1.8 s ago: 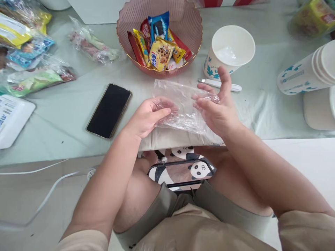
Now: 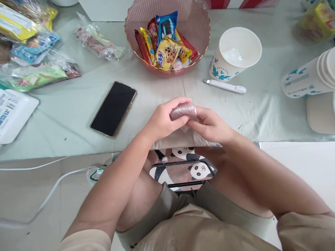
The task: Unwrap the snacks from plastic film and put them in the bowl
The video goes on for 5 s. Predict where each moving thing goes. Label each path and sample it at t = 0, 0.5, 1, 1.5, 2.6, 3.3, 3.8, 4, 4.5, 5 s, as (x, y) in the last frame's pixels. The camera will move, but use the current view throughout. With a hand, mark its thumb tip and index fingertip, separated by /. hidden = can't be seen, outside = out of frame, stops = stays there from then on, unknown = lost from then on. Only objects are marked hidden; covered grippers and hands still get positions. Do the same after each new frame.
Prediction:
clear plastic film piece: (183, 112) (188, 114) (185, 103) (266, 18) hidden hidden hidden hidden hidden hidden
clear plastic film wrapper: (98, 42) (98, 42) (98, 42) (98, 42) (98, 42) (78, 39) (153, 112) (166, 122) (177, 117) (168, 109)
red snack bar: (94, 45) (94, 45) (94, 45) (94, 45) (94, 45) (59, 30) (145, 102) (159, 113) (172, 108) (159, 105)
small green snack bar: (103, 40) (103, 40) (103, 40) (103, 40) hidden hidden (166, 104) (176, 117) (183, 111) (173, 103)
left hand: (188, 119)/(192, 105) (188, 120)/(184, 95) (187, 114)/(186, 102) (183, 112)/(181, 100) (56, 67)/(72, 69) (43, 72)/(63, 74) (149, 96)/(149, 85) (169, 106)/(169, 94) (177, 115)/(173, 85) (161, 99)/(154, 85)
right hand: (183, 123)/(178, 122) (190, 101)/(196, 112) (183, 113)/(183, 97) (261, 33)/(262, 24) (196, 19)/(204, 14) (86, 52)/(67, 18) (155, 113)/(164, 69) (174, 111)/(185, 75) (181, 101)/(181, 102) (178, 127)/(174, 94)

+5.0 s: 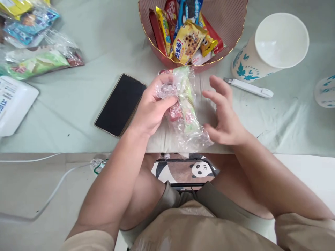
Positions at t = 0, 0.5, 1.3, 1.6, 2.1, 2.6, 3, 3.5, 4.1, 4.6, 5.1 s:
clear plastic film wrapper: (183, 110) (190, 106) (190, 106) (185, 98) (185, 97) (185, 96) (184, 96) (183, 95) (174, 89) (202, 108) (198, 120)
red snack bar: (174, 105) (182, 102) (183, 102) (177, 92) (180, 96) (182, 99) (182, 97) (179, 95) (167, 93) (196, 107) (192, 109)
small green snack bar: (187, 103) (195, 104) (194, 108) (192, 100) (192, 93) (193, 86) (193, 85) (192, 86) (181, 85) (209, 106) (203, 116)
white utility knife: (249, 88) (249, 88) (246, 87) (243, 94) (206, 109) (199, 107) (200, 109) (200, 109) (223, 131) (254, 109) (254, 109)
left hand: (176, 98)/(170, 81) (189, 107)/(187, 95) (191, 104)/(191, 100) (189, 96)/(178, 72) unknown
right hand: (195, 133)/(197, 96) (187, 122)/(188, 121) (238, 101)/(244, 84) (238, 100)/(238, 98) (202, 105)/(194, 108) (195, 104)/(202, 102) (193, 109)/(201, 102) (191, 111)/(205, 115) (218, 139)/(228, 134) (216, 126)/(218, 110) (211, 142)/(210, 148)

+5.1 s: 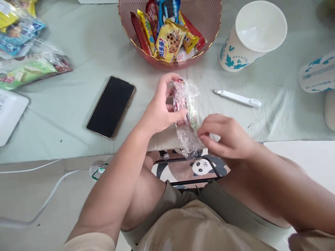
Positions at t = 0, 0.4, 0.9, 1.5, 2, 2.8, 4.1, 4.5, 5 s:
clear plastic film wrapper: (187, 115) (181, 111) (179, 106) (183, 99) (187, 100) (187, 106) (182, 117) (159, 122) (174, 125)
red snack bar: (180, 105) (175, 112) (177, 115) (179, 109) (180, 98) (181, 108) outside outside outside
small green snack bar: (192, 112) (187, 112) (190, 116) (191, 107) (192, 107) (188, 108) (188, 15) (191, 23) (191, 23)
left hand: (190, 104)/(179, 84) (169, 81)/(166, 91) (160, 78)/(157, 89) (172, 83)/(167, 100) (190, 113)/(191, 124) (171, 96)/(169, 104) (164, 100)/(161, 105) (148, 94)/(161, 95) (146, 88)/(144, 100)
right hand: (200, 135)/(200, 141) (191, 118)/(192, 106) (186, 105)/(192, 80) (171, 124)/(181, 93) (191, 103)/(189, 97) (195, 109)/(198, 108) (229, 35)/outside (208, 94)/(227, 65) (216, 81)/(221, 85)

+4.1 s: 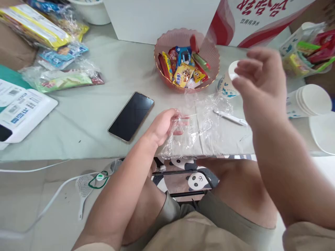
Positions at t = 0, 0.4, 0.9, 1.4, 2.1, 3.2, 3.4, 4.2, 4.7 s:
clear plastic film wrapper: (194, 127) (179, 129) (187, 133) (201, 135) (195, 131) (182, 141) (187, 134) (197, 132) (193, 129)
red snack bar: (194, 44) (198, 50) stops
left hand: (181, 113)/(178, 117) (174, 108)/(182, 109) (172, 104)/(168, 112) (176, 101)/(174, 103) (175, 107)/(175, 115) (185, 113)/(181, 117) (178, 110)/(177, 115) (175, 95)/(172, 104) (171, 93)/(160, 99)
right hand: (229, 80)/(241, 55) (212, 112)/(224, 93) (218, 104)/(221, 106) (230, 106)/(234, 110) (228, 106)/(230, 113) (192, 121)/(186, 113) (203, 112)/(204, 121) (225, 103)/(228, 110) (240, 97)/(235, 104)

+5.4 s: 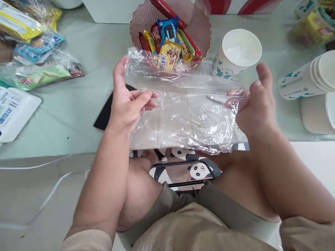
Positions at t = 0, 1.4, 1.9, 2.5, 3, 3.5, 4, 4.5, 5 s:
clear plastic film wrapper: (183, 108) (185, 114) (179, 120) (185, 102) (183, 92) (181, 95) (181, 101) (183, 105) (179, 114)
left hand: (157, 93)/(127, 61) (132, 81)/(124, 81) (159, 86)/(153, 92) (168, 90)/(165, 82) (172, 116)/(174, 93) (167, 109)/(167, 110) (173, 104)/(168, 105) (172, 110)/(170, 104) (168, 111)/(164, 106)
right hand: (244, 83)/(256, 67) (227, 97)/(242, 98) (219, 95)/(218, 87) (190, 95)/(195, 101) (197, 102)/(202, 81) (197, 111)/(197, 113) (195, 104)/(200, 91) (191, 108)/(189, 103) (191, 108)/(196, 106)

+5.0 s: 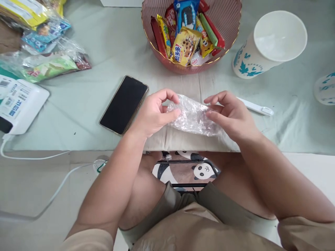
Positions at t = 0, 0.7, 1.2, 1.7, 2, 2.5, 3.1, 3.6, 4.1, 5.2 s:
clear plastic film wrapper: (193, 116) (197, 115) (197, 114) (227, 99) (290, 29) hidden hidden hidden hidden hidden
film-wrapped large green and brown snacks: (52, 65) (52, 65) (52, 65) (52, 65) (52, 65) (52, 65) (52, 65) (52, 41) (173, 95) (192, 116)
left hand: (181, 112)/(176, 106) (196, 124)/(203, 102) (188, 113)/(193, 95) (219, 115)/(218, 94) (215, 106)/(214, 86) (155, 73)/(157, 70) (51, 83)/(52, 92) (45, 67)/(68, 77) (186, 100)/(180, 87) (196, 141)/(199, 89)
right hand: (207, 110)/(212, 107) (194, 124)/(192, 125) (201, 108)/(205, 99) (230, 102)/(246, 79) (308, 19)/outside unknown

